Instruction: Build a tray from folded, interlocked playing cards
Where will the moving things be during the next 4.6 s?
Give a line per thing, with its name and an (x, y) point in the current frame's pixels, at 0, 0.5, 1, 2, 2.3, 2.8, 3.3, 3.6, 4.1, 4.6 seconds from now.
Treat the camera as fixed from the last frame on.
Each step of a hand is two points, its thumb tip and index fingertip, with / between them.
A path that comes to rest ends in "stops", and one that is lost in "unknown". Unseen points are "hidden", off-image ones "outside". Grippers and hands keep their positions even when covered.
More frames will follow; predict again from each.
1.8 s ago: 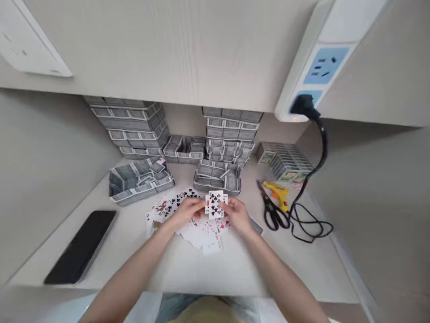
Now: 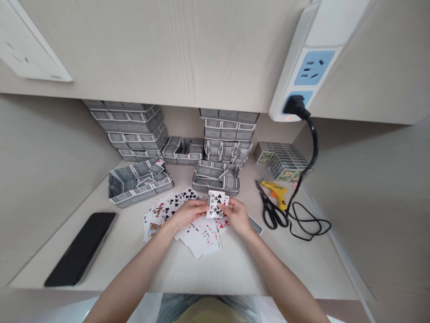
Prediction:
overlapping club playing cards: (216, 205) (215, 207) (215, 207) (214, 214) (213, 209) (209, 207) (212, 207) (215, 209) (215, 207) (216, 211)
left hand: (210, 208)/(213, 208) (213, 209)/(208, 211) (210, 206)/(205, 212) (212, 214)/(205, 214) (209, 202)/(202, 209) (204, 199)/(200, 209) (206, 203)/(204, 211) (212, 210)/(211, 214) (210, 208)/(209, 212) (213, 211)/(212, 217)
right hand: (219, 206)/(219, 204) (218, 208)/(221, 208) (219, 210)/(217, 204) (217, 214)/(218, 213) (215, 211)/(216, 208) (216, 207)/(212, 206) (218, 206)/(217, 210) (220, 208)/(218, 212) (221, 204)/(219, 199) (221, 205)/(219, 205)

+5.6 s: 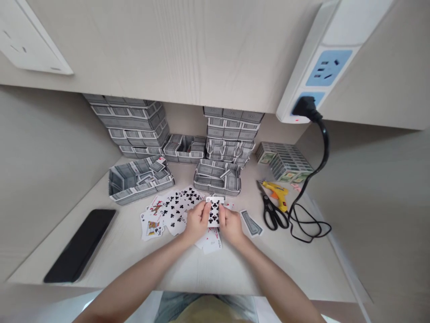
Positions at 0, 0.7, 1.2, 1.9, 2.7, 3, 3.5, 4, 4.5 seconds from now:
overlapping club playing cards: (214, 213) (215, 199) (216, 208) stops
left hand: (210, 206)/(209, 214) (207, 192)/(211, 188) (209, 203)/(212, 196) (210, 201)/(214, 195) (208, 200)/(210, 198) (208, 200)/(210, 199) (209, 200)/(212, 196) (212, 199)/(214, 193) (211, 200)/(213, 198)
right hand: (219, 208)/(219, 222) (222, 192)/(221, 192) (223, 201)/(220, 201) (224, 202)/(222, 201) (221, 202)/(218, 199) (221, 201)/(218, 200) (221, 201)/(218, 198) (223, 200)/(220, 198) (220, 201)/(218, 202)

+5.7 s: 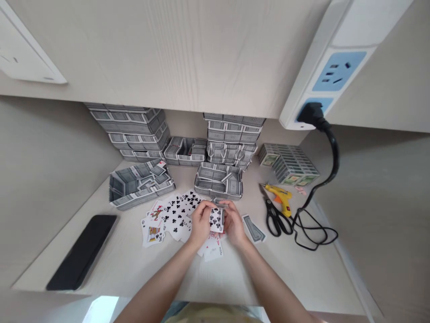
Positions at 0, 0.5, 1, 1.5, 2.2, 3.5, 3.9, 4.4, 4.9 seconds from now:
overlapping club playing cards: (216, 220) (217, 222) (215, 223) (209, 227) (210, 221) (215, 207) (214, 212) stops
left hand: (211, 207)/(215, 209) (214, 207)/(214, 207) (216, 207)/(212, 216) (215, 210)/(209, 218) (213, 204)/(213, 212) (210, 204)/(213, 203) (207, 205)/(209, 206) (210, 206)/(212, 204) (213, 207)/(214, 205)
right hand: (225, 207)/(220, 204) (221, 208)/(215, 212) (219, 210)/(218, 217) (215, 216)/(212, 222) (218, 213)/(216, 221) (222, 208)/(222, 201) (219, 208)/(221, 209) (222, 209)/(221, 205) (224, 209)/(223, 206)

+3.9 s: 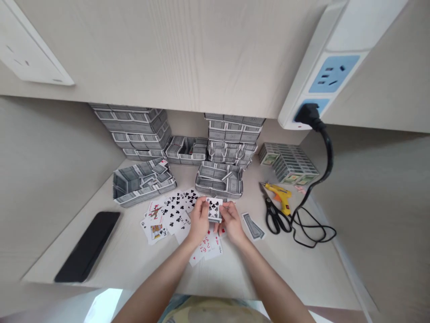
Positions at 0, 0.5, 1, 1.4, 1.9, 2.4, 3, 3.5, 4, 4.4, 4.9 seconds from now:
overlapping club playing cards: (214, 210) (216, 211) (217, 211) (216, 215) (217, 217) (215, 220) (215, 217) stops
left hand: (207, 203)/(210, 203) (211, 203)/(212, 202) (213, 204)/(214, 202) (211, 206)/(213, 206) (211, 208)/(214, 208) (210, 207)/(215, 208) (212, 206)/(217, 212) (219, 208)/(221, 208) (216, 206)/(217, 214) (215, 204)/(221, 207) (213, 202)/(221, 202)
right hand: (219, 206)/(221, 207) (222, 206)/(221, 203) (224, 206)/(223, 204) (223, 208)/(224, 208) (225, 202)/(214, 210) (218, 210)/(214, 214) (220, 210)/(211, 209) (219, 209)/(214, 209) stops

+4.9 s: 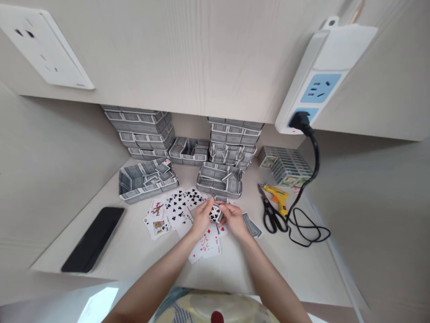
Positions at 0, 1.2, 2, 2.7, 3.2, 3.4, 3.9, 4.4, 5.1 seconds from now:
overlapping club playing cards: (216, 214) (215, 210) (216, 210) (221, 201) (221, 203) (220, 205) (216, 207) stops
left hand: (214, 200)/(221, 201) (211, 202)/(215, 192) (213, 204)/(220, 199) (219, 208)/(214, 205) (221, 215)/(219, 213) (217, 218)/(216, 215) stops
right hand: (219, 206)/(214, 208) (220, 210)/(217, 204) (216, 212)/(217, 211) (227, 202)/(226, 195) (225, 203)/(224, 195) (225, 203)/(222, 197) (219, 207)/(219, 197) stops

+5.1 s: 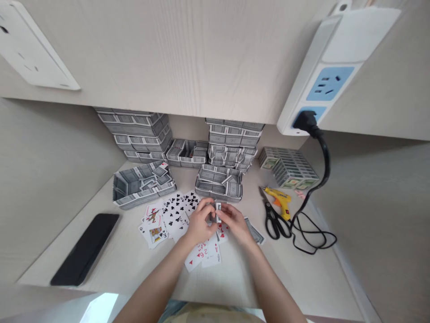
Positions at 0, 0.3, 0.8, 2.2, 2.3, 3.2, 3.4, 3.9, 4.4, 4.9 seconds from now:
overlapping club playing cards: (216, 214) (216, 215) (217, 216) (223, 212) (222, 210) (215, 206) (216, 206) (219, 210) (217, 206) (222, 203)
left hand: (213, 223)/(213, 219) (214, 224)/(216, 219) (215, 224)/(217, 220) (218, 220)/(223, 217) (217, 222)/(221, 211) (210, 213)/(213, 198) (212, 216)/(214, 199) (214, 219)/(217, 204) (212, 216)/(215, 199) (217, 215)/(214, 194)
right hand: (219, 213)/(217, 205) (218, 215)/(218, 205) (219, 215)/(219, 207) (218, 221)/(220, 203) (219, 220)/(225, 197) (224, 209)/(222, 205) (223, 210)/(222, 207) (224, 209)/(224, 214) (220, 213)/(219, 209) (231, 206)/(231, 207)

